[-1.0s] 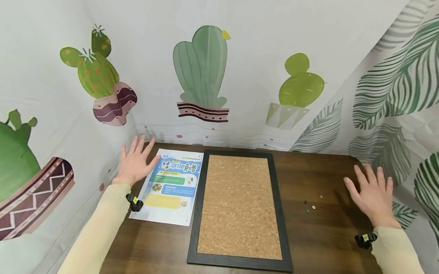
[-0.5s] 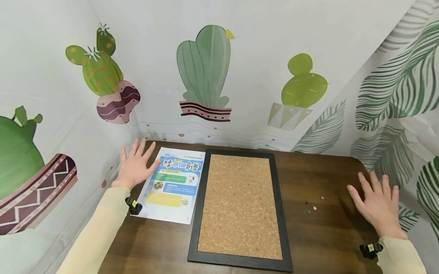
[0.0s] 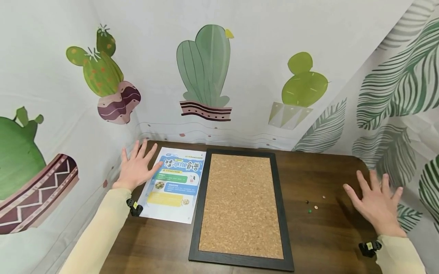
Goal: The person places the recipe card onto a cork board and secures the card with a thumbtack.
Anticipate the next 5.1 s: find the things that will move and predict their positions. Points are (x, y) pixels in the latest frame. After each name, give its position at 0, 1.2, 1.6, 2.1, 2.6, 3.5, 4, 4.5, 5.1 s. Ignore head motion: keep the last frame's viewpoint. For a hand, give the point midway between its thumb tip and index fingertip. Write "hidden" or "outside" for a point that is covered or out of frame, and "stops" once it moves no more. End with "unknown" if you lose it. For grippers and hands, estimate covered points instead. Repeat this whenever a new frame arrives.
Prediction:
colorful printed recipe card: (172, 184) (172, 184) (172, 184) (172, 184) (172, 183) (171, 181) (169, 181) (169, 181) (160, 173)
left hand: (159, 154) (161, 155) (162, 156) (163, 165) (155, 179) (150, 186) (147, 186) (141, 184) (132, 179)
right hand: (355, 179) (350, 178) (345, 181) (328, 192) (317, 201) (314, 202) (316, 203) stops

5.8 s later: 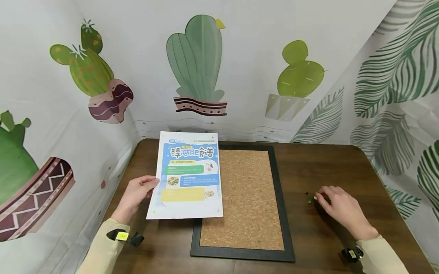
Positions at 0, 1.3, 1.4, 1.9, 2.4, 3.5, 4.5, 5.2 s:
colorful printed recipe card: (187, 174) (228, 192) (230, 193) (235, 194) (237, 194) (239, 194) stops
green thumbtack: (309, 202) (309, 202) (309, 202) (309, 202) hidden hidden (308, 197) (288, 180)
left hand: (158, 180) (201, 195) (204, 196) (208, 195) (209, 195) (211, 196) (212, 195) (215, 196)
right hand: (319, 196) (333, 198) (331, 198) (318, 199) (312, 203) (314, 203) (311, 197) (291, 180)

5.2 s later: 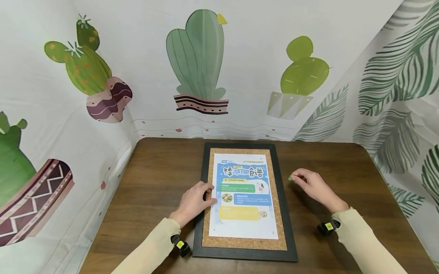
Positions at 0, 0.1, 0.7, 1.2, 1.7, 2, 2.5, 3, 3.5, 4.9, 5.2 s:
green thumbtack: (290, 179) (286, 178) (269, 166) (254, 163) (242, 161) (233, 160) (223, 157) (217, 156) stops
right hand: (293, 179) (290, 178) (271, 169) (255, 165) (243, 160) (235, 160) (225, 159) (220, 158) stops

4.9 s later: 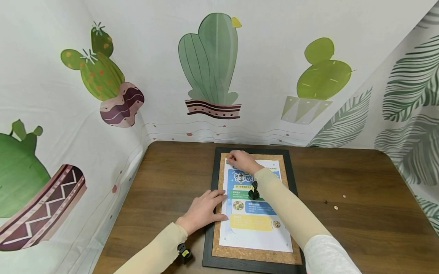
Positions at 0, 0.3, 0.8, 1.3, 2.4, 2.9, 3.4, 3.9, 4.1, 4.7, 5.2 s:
right hand: (228, 161) (229, 161) (229, 161) (233, 162) (289, 180) (314, 187) (333, 196) (333, 202) (331, 202) (329, 204) (329, 206)

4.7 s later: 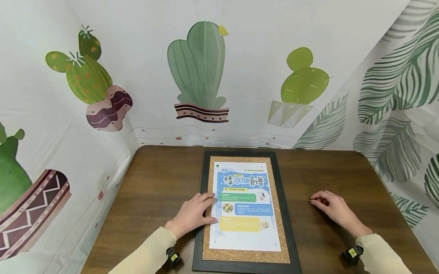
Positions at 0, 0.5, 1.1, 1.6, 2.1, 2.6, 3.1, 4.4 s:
black thumbtack: (310, 200) (309, 201) (310, 200) (308, 199) (302, 186) (290, 176) (281, 171) (259, 166)
right hand: (313, 202) (313, 204) (313, 202) (311, 200) (306, 187) (293, 176) (282, 171) (262, 166)

